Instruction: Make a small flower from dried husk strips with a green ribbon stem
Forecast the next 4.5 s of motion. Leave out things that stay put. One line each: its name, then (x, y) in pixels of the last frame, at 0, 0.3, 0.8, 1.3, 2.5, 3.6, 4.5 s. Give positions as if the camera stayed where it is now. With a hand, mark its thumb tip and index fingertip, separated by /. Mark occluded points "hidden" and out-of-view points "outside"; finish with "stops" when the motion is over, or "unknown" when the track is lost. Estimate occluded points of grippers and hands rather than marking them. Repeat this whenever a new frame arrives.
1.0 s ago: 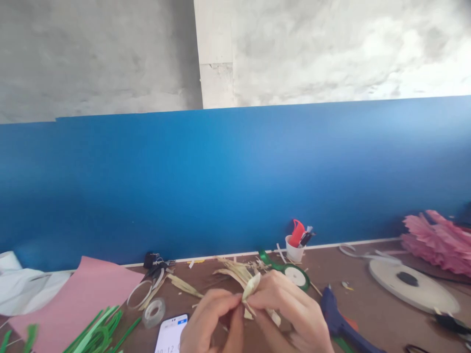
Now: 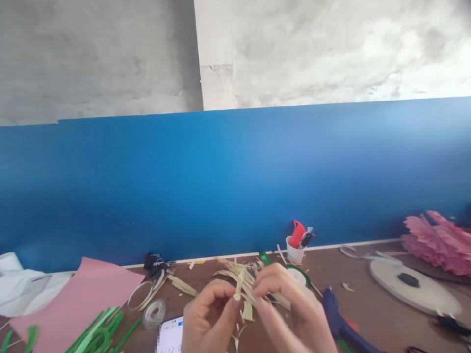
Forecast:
small dried husk flower: (240, 287) (251, 306) (249, 311) (244, 304) (254, 308) (246, 309) (240, 293)
left hand: (243, 293)/(240, 300) (253, 307)/(251, 315) (245, 308)/(249, 320) (241, 302)/(245, 310) (244, 310)/(257, 308) (245, 307)/(251, 308) (240, 296)/(244, 301)
right hand: (260, 296)/(259, 305) (259, 290)/(261, 306) (256, 278)/(259, 305) (252, 299)/(265, 313) (255, 299)/(264, 317) (249, 306)/(260, 321) (253, 301)/(242, 305)

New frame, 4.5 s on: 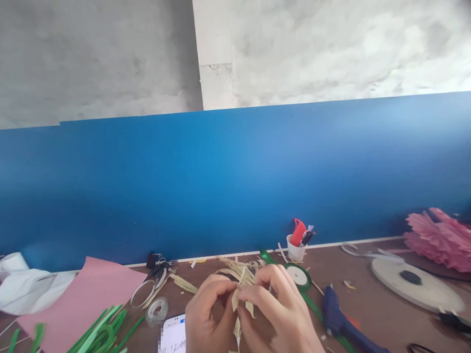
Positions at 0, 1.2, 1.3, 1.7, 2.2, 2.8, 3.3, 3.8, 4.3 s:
small dried husk flower: (240, 290) (244, 280) (244, 280) (242, 280) (242, 278) (245, 288) (246, 298) (240, 310) (247, 300)
right hand: (253, 298)/(242, 302) (255, 288)/(251, 293) (254, 291)/(251, 297) (252, 286)/(253, 296) (251, 288)/(250, 299) (254, 293)/(253, 306) (256, 295)/(252, 302) (253, 307)/(258, 313) (259, 298)/(257, 309)

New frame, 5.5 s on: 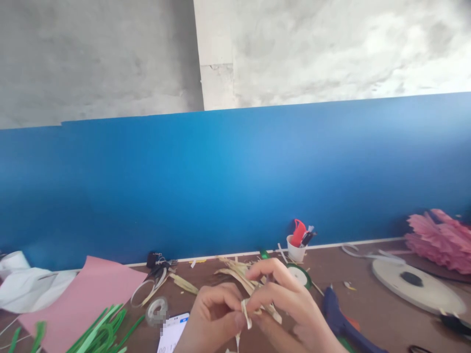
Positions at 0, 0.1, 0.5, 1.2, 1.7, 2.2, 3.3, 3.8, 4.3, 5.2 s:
small dried husk flower: (246, 311) (246, 311) (249, 296) (247, 284) (249, 282) (246, 281) (248, 283) (251, 284) (231, 272) (242, 286)
left hand: (247, 316)/(244, 319) (247, 314)/(244, 318) (240, 299)/(245, 308) (231, 293)/(244, 292) (233, 294)/(245, 292) (231, 293)/(243, 289) (231, 294)/(242, 293) (235, 298)/(245, 291) (228, 283)/(229, 293) (245, 293)/(241, 303)
right hand: (262, 305)/(249, 317) (262, 305)/(249, 318) (259, 317)/(253, 291) (258, 287)/(259, 302) (258, 284)/(258, 299) (259, 287)/(258, 277) (243, 290)/(250, 305) (247, 292)/(259, 303) (259, 285)/(254, 280) (252, 301)/(244, 316)

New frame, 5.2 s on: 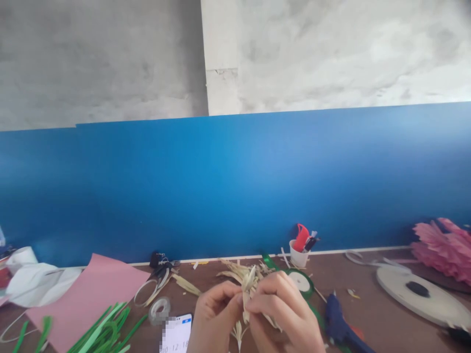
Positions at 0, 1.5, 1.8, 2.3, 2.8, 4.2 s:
small dried husk flower: (248, 287) (258, 314) (254, 307) (236, 286) (222, 253) (217, 265)
curled white tape strip: hidden hidden hidden hidden outside (249, 290)
left hand: (251, 294)/(247, 304) (250, 315)/(247, 322) (246, 310)/(244, 316) (234, 291)/(228, 303) (217, 263)/(218, 265) (216, 276)/(214, 278)
right hand: (258, 303)/(250, 316) (252, 310)/(260, 320) (254, 311)/(251, 295) (267, 274)/(267, 276) (278, 308)/(270, 314) (267, 313)/(265, 320)

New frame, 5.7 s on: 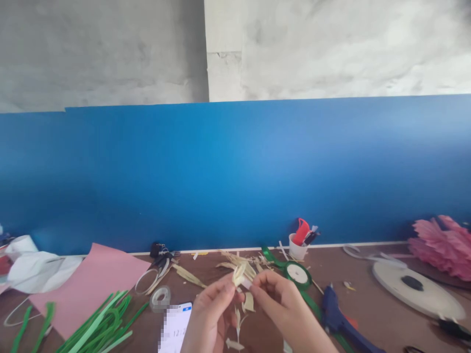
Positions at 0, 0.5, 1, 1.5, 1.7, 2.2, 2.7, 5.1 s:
small dried husk flower: (238, 277) (246, 282) (247, 284) (247, 289) (246, 293) (250, 294) (250, 286) hidden
curled white tape strip: (248, 284) (250, 341) (250, 337) (251, 333) (251, 331) (260, 335) (270, 338) hidden
left hand: (237, 283)/(239, 280) (241, 288)/(246, 302) (241, 291)/(244, 315) (235, 293)/(238, 320) (236, 293)/(239, 315) (241, 291)/(240, 302) (253, 304)/(252, 306) unknown
right hand: (247, 288)/(253, 299) (240, 292)/(249, 305) (244, 290)/(253, 311) (243, 300)/(243, 308) (244, 302)/(243, 308) (248, 298)/(248, 310) (248, 295)/(253, 295) unknown

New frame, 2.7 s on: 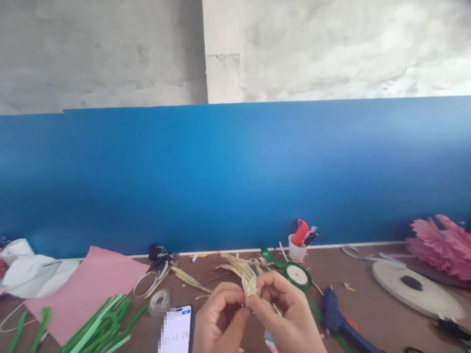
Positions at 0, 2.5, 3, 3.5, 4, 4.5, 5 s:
small dried husk flower: (249, 287) hidden hidden (220, 276) (224, 271) (232, 278) (231, 278)
curled white tape strip: (269, 340) hidden hidden (256, 322) (274, 334) (259, 305) (265, 311)

